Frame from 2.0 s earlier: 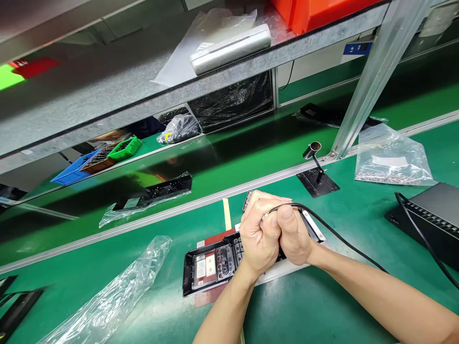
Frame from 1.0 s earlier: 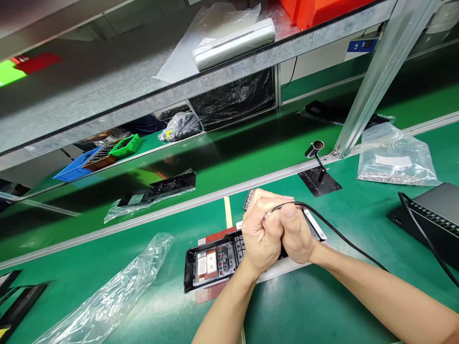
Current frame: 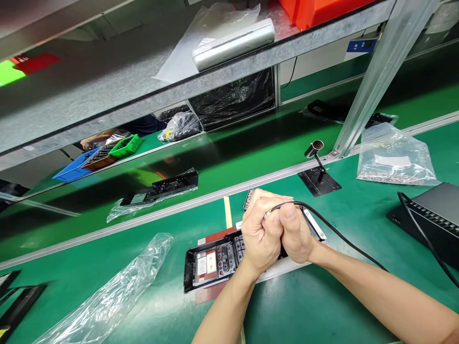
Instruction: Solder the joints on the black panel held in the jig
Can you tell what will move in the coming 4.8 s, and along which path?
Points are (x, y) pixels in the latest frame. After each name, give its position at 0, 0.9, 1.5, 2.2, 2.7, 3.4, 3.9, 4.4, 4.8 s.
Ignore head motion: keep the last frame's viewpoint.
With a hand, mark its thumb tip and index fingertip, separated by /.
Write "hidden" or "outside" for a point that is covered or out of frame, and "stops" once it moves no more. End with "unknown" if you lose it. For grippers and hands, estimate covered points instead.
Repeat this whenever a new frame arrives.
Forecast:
corded soldering iron with yellow handle: (273, 215) (273, 215) (273, 215) (285, 212) (295, 212) (305, 212) (309, 210) stops
left hand: (282, 213)/(292, 207) (283, 214)/(294, 207) (283, 214)/(294, 206) (282, 213)/(302, 192) (230, 223)/(232, 203) (239, 231)/(232, 223) (240, 233)/(234, 225) stops
right hand: (280, 206)/(277, 235) (281, 204)/(277, 235) (281, 204)/(279, 234) (293, 201)/(287, 230) (304, 188)/(295, 220) (323, 179)/(315, 217) (323, 176)/(318, 214) stops

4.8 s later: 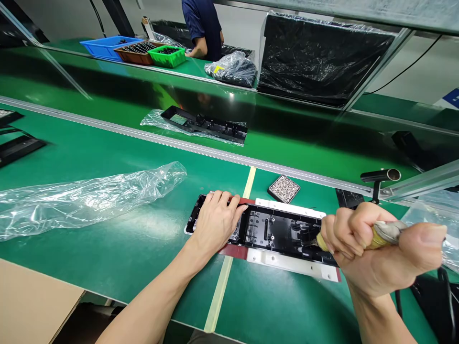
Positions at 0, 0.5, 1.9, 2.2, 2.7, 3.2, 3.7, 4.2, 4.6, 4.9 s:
right hand: (436, 219)/(366, 246) (435, 218)/(365, 246) (441, 224)/(364, 249) (441, 224)/(365, 250) (443, 227)/(365, 252) (438, 225)/(365, 250) (432, 224)/(364, 251) (428, 223)/(362, 251) stops

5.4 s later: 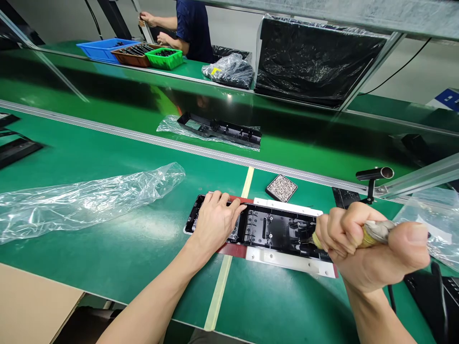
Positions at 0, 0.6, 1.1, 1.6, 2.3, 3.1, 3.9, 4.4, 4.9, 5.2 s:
corded soldering iron with yellow handle: (359, 236) (359, 236) (357, 234) (358, 234) (385, 223) (358, 207) (337, 205) (325, 203) (314, 204) (325, 195)
left hand: (242, 206)/(237, 204) (243, 206)/(237, 205) (242, 206)/(237, 205) (242, 206)/(237, 204) (241, 206)/(237, 204) (240, 207)/(236, 204) (238, 208)/(235, 202) (233, 206)/(232, 198) (281, 192)/(290, 176) (336, 187)/(349, 182)
right hand: (422, 221)/(359, 247) (414, 217)/(358, 245) (415, 214)/(357, 244) (408, 210)/(360, 244) outside/(395, 226) (408, 171)/(362, 210) (376, 172)/(336, 205) (349, 174)/(319, 198) (329, 179)/(304, 203) (348, 185)/(310, 200)

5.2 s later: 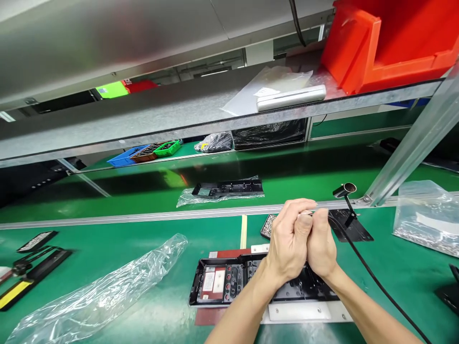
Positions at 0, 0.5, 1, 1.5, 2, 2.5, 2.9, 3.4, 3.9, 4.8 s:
corded soldering iron with yellow handle: (307, 225) (296, 226) (302, 227) (310, 224) (308, 226) (308, 226) (310, 226) (313, 224) (310, 226) (308, 226)
left hand: (308, 216)/(322, 207) (310, 217)/(318, 216) (314, 217)/(321, 222) (314, 216)/(324, 225) (318, 218)/(324, 224) (321, 220)/(329, 223) (324, 219)/(331, 222) (324, 219)/(332, 223) (322, 219)/(330, 222) (321, 219)/(327, 221)
right hand: (317, 211)/(301, 233) (315, 212)/(298, 240) (318, 213)/(303, 240) (318, 213)/(304, 239) (320, 214)/(304, 242) (322, 214)/(310, 240) (326, 214)/(310, 240) (326, 213)/(310, 240) (325, 214)/(310, 240) (323, 211)/(311, 239)

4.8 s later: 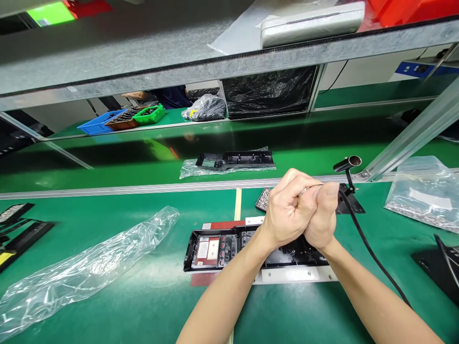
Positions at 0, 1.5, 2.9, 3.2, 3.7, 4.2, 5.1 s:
left hand: (324, 192)/(327, 194) (320, 194)/(325, 198) stops
right hand: (327, 184)/(308, 212) (325, 187)/(301, 216) (322, 187)/(310, 217) (322, 188)/(309, 217) (321, 188)/(309, 218) (320, 189)/(308, 218) (319, 192)/(306, 221)

